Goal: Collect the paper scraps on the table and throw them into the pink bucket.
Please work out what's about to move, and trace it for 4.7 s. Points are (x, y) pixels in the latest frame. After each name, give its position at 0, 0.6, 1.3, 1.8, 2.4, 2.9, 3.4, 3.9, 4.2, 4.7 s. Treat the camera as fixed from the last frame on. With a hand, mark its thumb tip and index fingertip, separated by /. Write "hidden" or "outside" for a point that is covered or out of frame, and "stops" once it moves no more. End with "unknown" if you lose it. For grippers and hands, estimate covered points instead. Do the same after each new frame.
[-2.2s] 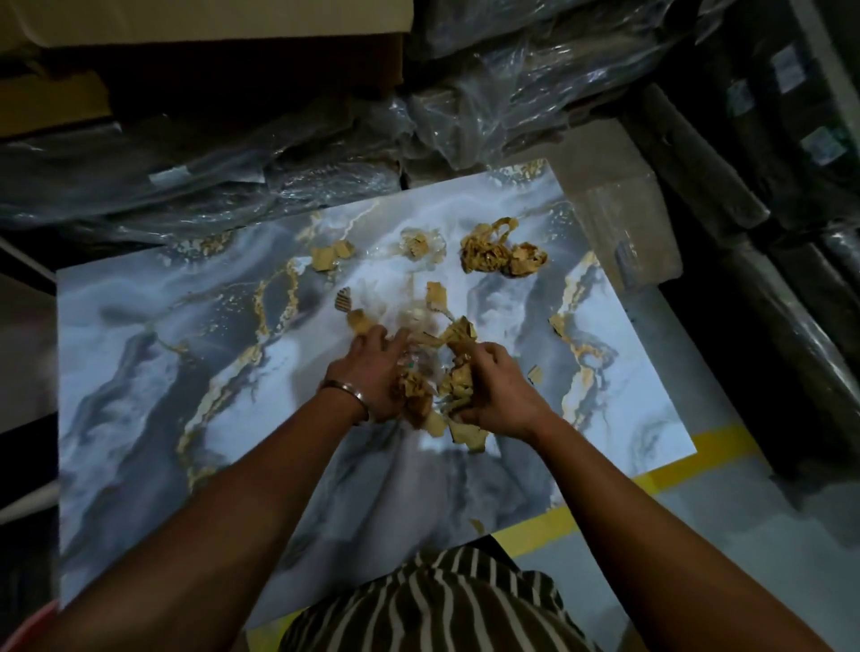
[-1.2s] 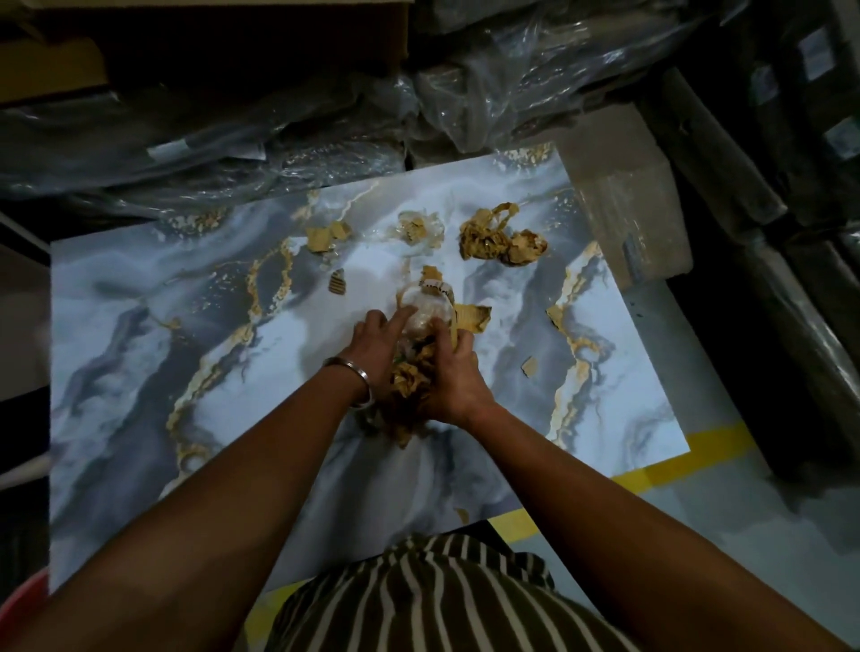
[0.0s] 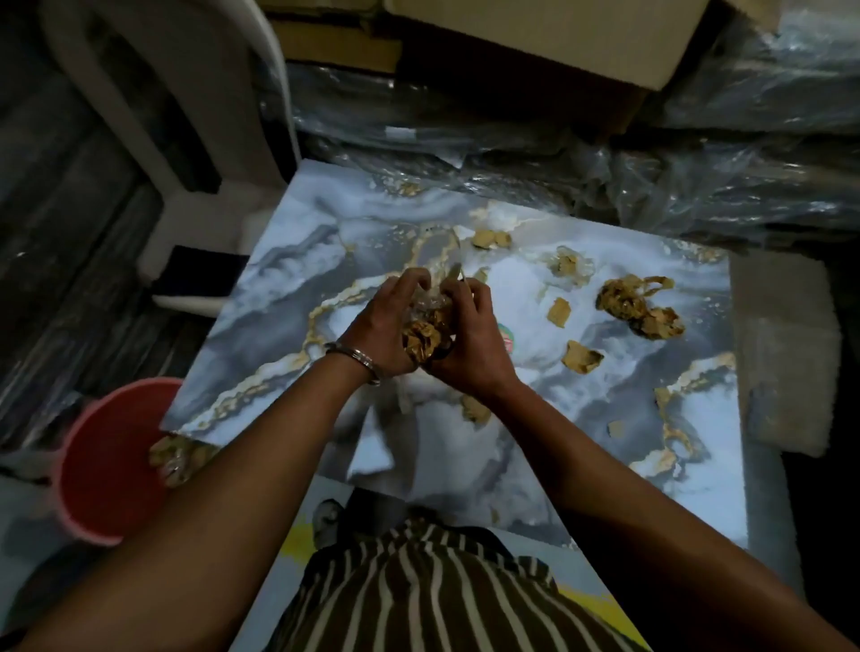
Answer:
bunch of brown paper and clear plastic scraps: (427, 327) (231, 356) (137, 432) (198, 447) (200, 448) (200, 448) (200, 448) hidden hidden hidden
left hand: (432, 349)/(429, 283) (148, 408)/(112, 354) (7, 481)/outside (125, 476)/(98, 455) (113, 492)/(73, 478) (15, 471)/outside (213, 368)/(170, 321) (434, 350)/(413, 295) (487, 372)/(473, 325) (500, 307)/(493, 268)
right hand: (422, 355)/(442, 292) (133, 419)/(126, 349) outside unknown

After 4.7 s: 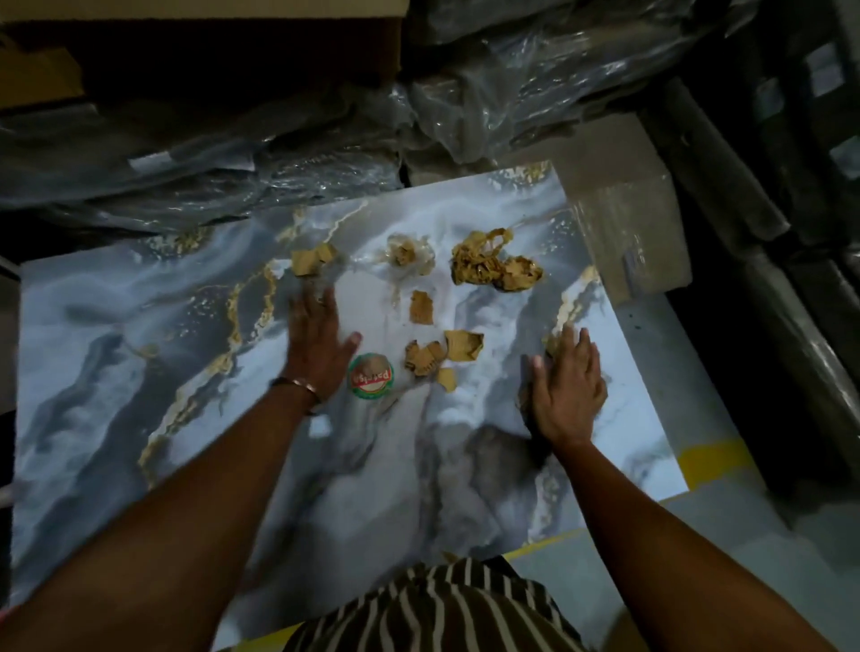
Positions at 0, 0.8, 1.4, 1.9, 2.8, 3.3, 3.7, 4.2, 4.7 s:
bunch of small torn cardboard and plastic scraps: (427, 329) (404, 327) (374, 364) (407, 374) (378, 388) (390, 398) (385, 386) (383, 392) (351, 418)
left hand: (354, 339)/(327, 296) (364, 314)/(352, 285) (384, 404)/(335, 321) (350, 383)/(375, 254) (315, 474)/(337, 325) (377, 434)/(402, 327) (395, 426)/(386, 360) (393, 407)/(378, 384) (368, 423)/(356, 418)
right hand: (539, 357)/(568, 329) (421, 293)/(435, 261) (379, 361)/(382, 326) (408, 429)/(456, 310) (427, 469)/(459, 347) (378, 432)/(414, 336) (373, 419)/(389, 361) (390, 409)/(393, 400) (374, 431)/(372, 425)

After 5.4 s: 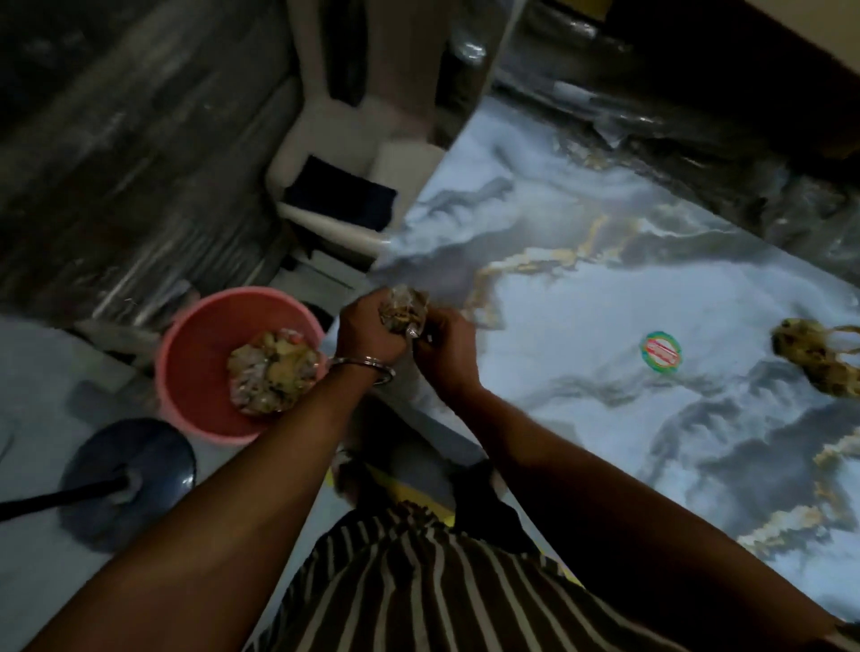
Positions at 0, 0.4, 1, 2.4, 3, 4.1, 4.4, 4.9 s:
bunch of small torn cardboard and plastic scraps: (403, 311) (226, 324) (238, 360) (237, 381) hidden hidden hidden hidden
crumpled brown paper wad with a loop: (814, 355) (814, 355) (814, 355) (814, 355) (814, 355) (813, 346) (799, 356) (738, 369)
left hand: (408, 331)/(403, 310) (239, 340)/(235, 329) (256, 376)/(232, 371) (363, 347)/(334, 287) (639, 371)/(637, 306) (782, 372)/(853, 307) (780, 378)/(796, 346) (725, 389)/(736, 359)
right hand: (418, 335)/(409, 334) (247, 341)/(245, 326) (262, 352)/(263, 332) (396, 349)/(420, 300) (674, 391)/(718, 362) (801, 370)/(853, 338) (792, 367)/(800, 354) (743, 387)/(762, 375)

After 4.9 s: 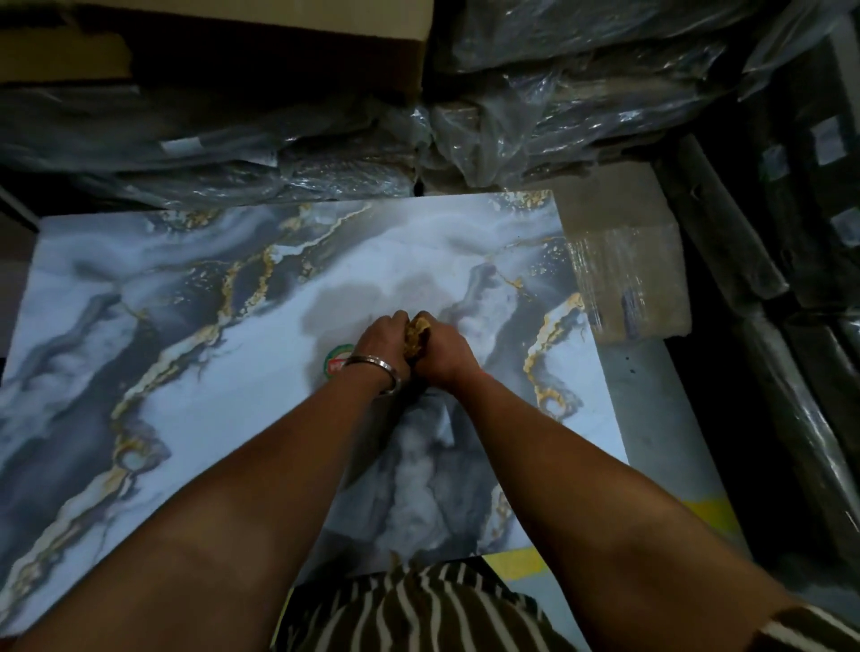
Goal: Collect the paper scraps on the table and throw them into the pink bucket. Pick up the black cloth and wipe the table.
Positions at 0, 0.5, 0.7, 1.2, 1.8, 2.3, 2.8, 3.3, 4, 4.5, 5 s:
crumpled brown paper wad with a loop: (417, 336) (257, 411) (154, 473) outside outside outside outside hidden hidden hidden hidden
folded black cloth: outside outside outside outside outside outside outside outside outside outside (85, 394)
left hand: (407, 367)/(403, 333) (264, 447)/(239, 417) (160, 518)/(134, 484) outside outside outside outside outside outside outside (45, 432)/(74, 384)
right hand: (412, 360)/(418, 339) (247, 454)/(253, 424) (138, 518)/(137, 485) outside outside outside outside outside outside outside (111, 435)/(99, 393)

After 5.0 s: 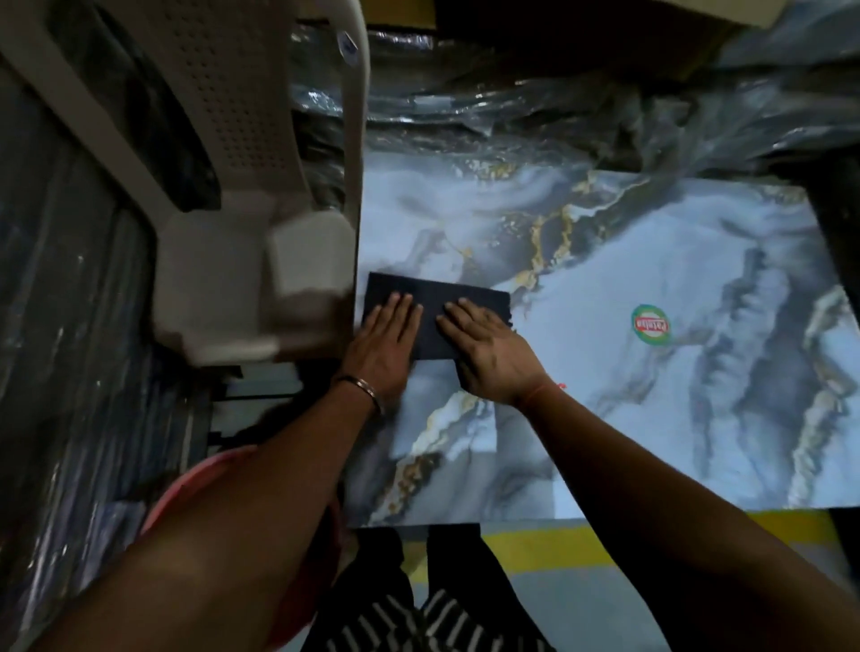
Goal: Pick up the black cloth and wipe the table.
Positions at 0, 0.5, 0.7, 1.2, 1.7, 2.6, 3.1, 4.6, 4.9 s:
folded black cloth: (434, 317) (430, 344) (423, 432) (427, 448) (431, 194) (458, 457) (508, 354) (606, 483) (615, 407)
left hand: (400, 348)/(412, 308) (391, 388)/(408, 332) (386, 480)/(399, 416) (384, 492)/(402, 431) (398, 229)/(408, 192) (410, 512)/(430, 450) (468, 402)/(482, 347) (560, 525)/(576, 467) (577, 447)/(589, 395)
right hand: (464, 358)/(448, 318) (450, 390)/(429, 345) (445, 480)/(418, 434) (450, 494)/(419, 449) (441, 232)/(421, 201) (483, 499)/(456, 455) (528, 392)/(507, 353) (631, 524)/(608, 483) (636, 442)/(615, 405)

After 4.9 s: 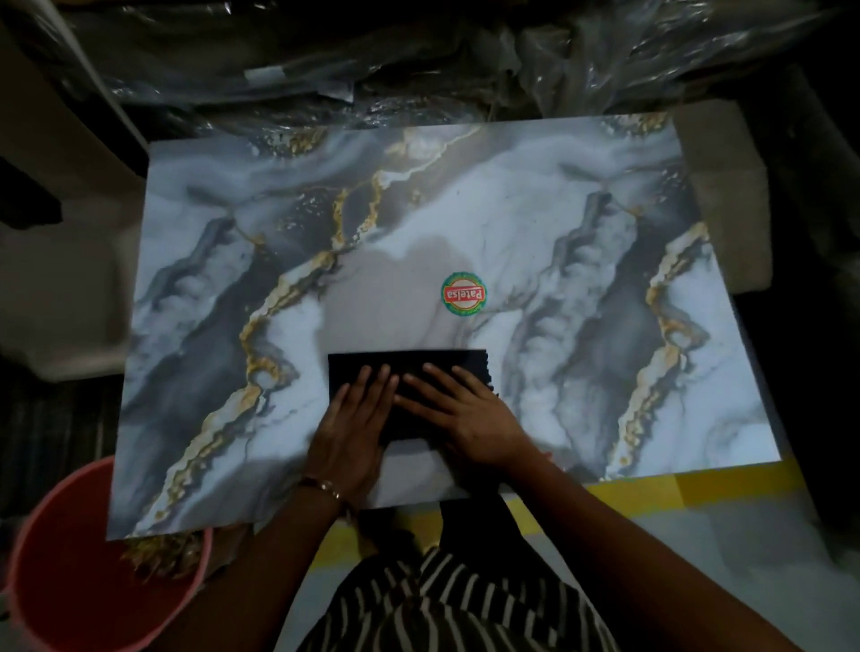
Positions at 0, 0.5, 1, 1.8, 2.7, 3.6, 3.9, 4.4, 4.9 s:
folded black cloth: (408, 394) (442, 154) (455, 169) (518, 454) (545, 128) (612, 399) (635, 439) (650, 308) (638, 123)
left hand: (374, 439)/(388, 382) (419, 194)/(421, 154) (436, 208)/(434, 168) (475, 506)/(499, 440) (522, 163)/(523, 125) (582, 444)/(585, 389) (597, 489)/(611, 426) (617, 343)/(623, 300) (609, 159)/(616, 116)
right hand: (435, 428)/(406, 392) (454, 186)/(437, 158) (470, 205)/(452, 177) (547, 497)/(521, 453) (560, 156)/(543, 132) (636, 440)/(615, 398) (659, 482)/(638, 436) (671, 344)/(654, 302) (657, 150)/(634, 127)

